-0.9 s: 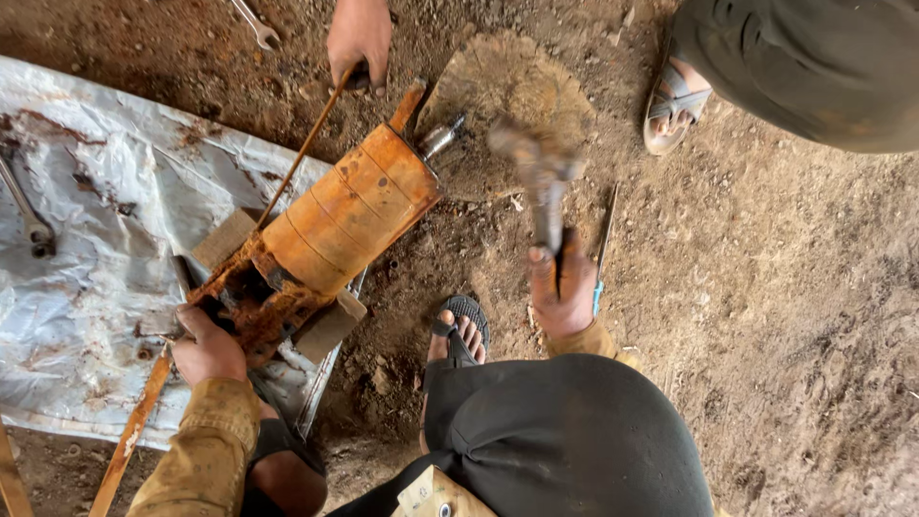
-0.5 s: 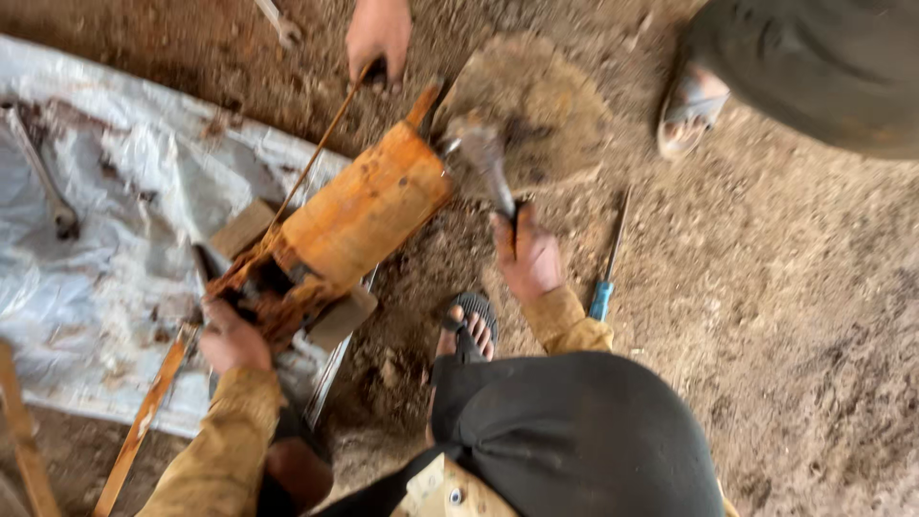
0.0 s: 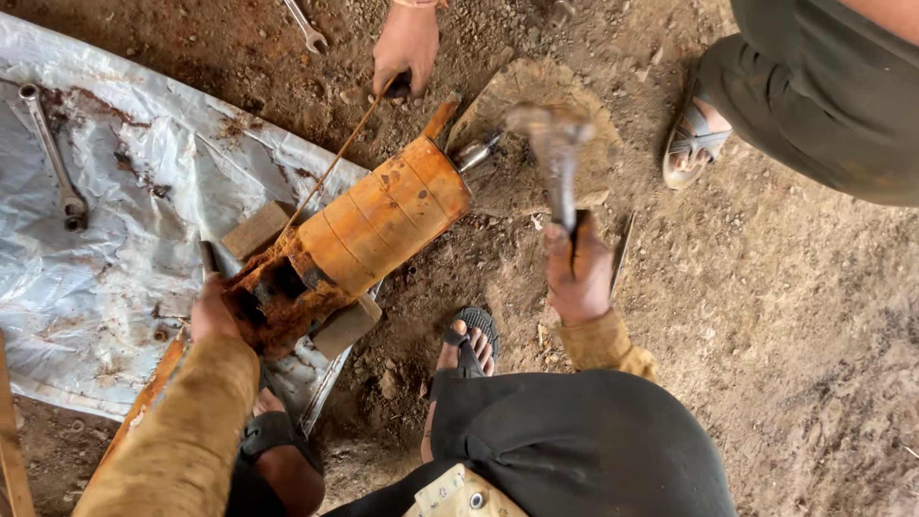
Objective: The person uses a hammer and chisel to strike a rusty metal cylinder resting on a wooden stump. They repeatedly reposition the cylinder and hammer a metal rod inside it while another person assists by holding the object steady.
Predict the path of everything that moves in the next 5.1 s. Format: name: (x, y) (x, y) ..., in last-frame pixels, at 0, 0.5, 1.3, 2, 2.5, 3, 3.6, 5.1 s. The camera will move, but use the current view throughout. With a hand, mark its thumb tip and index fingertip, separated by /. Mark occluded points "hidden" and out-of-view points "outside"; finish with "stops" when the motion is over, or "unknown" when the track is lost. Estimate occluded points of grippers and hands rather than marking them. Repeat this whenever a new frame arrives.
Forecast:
ball-peen hammer with metal handle: (561, 184) (537, 194) (530, 188) (529, 193) (530, 263) (509, 269) stops
rusty orange pump cylinder with steel shaft: (352, 244) (359, 248) (360, 243) (358, 242) (366, 244) (370, 255) (370, 270) (365, 273)
left hand: (211, 270)/(235, 272) (219, 302)/(232, 295) (225, 305)/(246, 312) (230, 300)/(264, 314) (219, 268)/(252, 283) (232, 291)/(238, 331) (242, 312)/(256, 342) (239, 320)/(257, 348)
right hand: (560, 230)/(560, 230) (544, 227)/(552, 228) (550, 220)/(559, 218) (542, 230)/(550, 223) (545, 267)/(559, 273) (520, 174)/(498, 155) (537, 183)/(505, 160) (522, 173)/(506, 162)

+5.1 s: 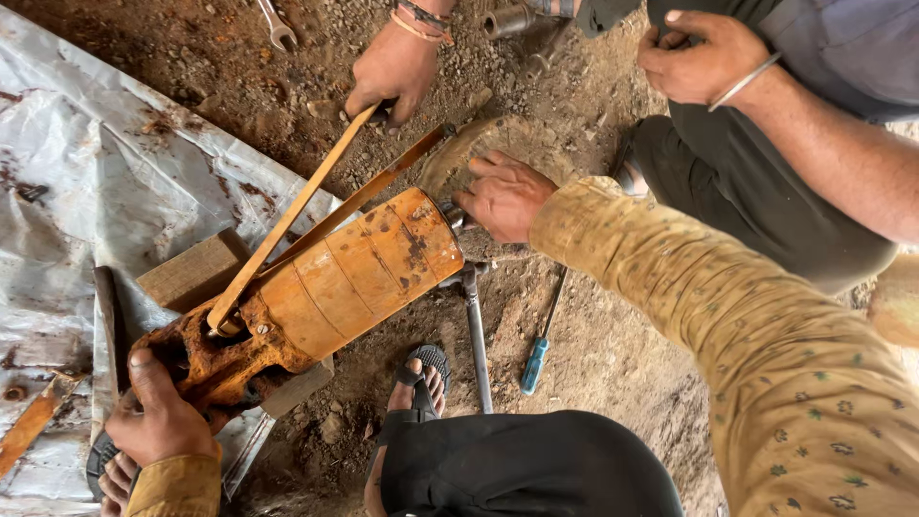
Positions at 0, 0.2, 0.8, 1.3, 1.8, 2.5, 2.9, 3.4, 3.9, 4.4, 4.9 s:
ball-peen hammer with metal handle: (474, 313) (474, 313) (474, 313) (484, 305) (695, 268) (500, 235) (498, 246) (504, 285) (483, 315) stops
rusty orange pump cylinder with steel shaft: (313, 304) (313, 301) (305, 298) (300, 290) (296, 282) (299, 276) (296, 280) (305, 277) (315, 281) (308, 304) (298, 312)
left hand: (136, 357)/(152, 388) (137, 354)/(155, 382) (131, 354)/(150, 377) (128, 340)/(150, 373) (113, 342)/(149, 350) (119, 320)/(144, 317) (111, 329)/(140, 328) (124, 325)/(149, 329) (135, 315)/(140, 359) (143, 370)/(137, 396) (139, 390)/(131, 403)
right hand: (491, 216)/(473, 201) (477, 202)/(475, 191) (511, 238)/(524, 234) (480, 327)/(479, 325) (612, 312)/(639, 264) (499, 273)/(514, 241) (505, 273)/(522, 246) (497, 305)/(496, 305) (489, 219)/(471, 186) (486, 226)/(461, 194) (491, 218)/(473, 212)

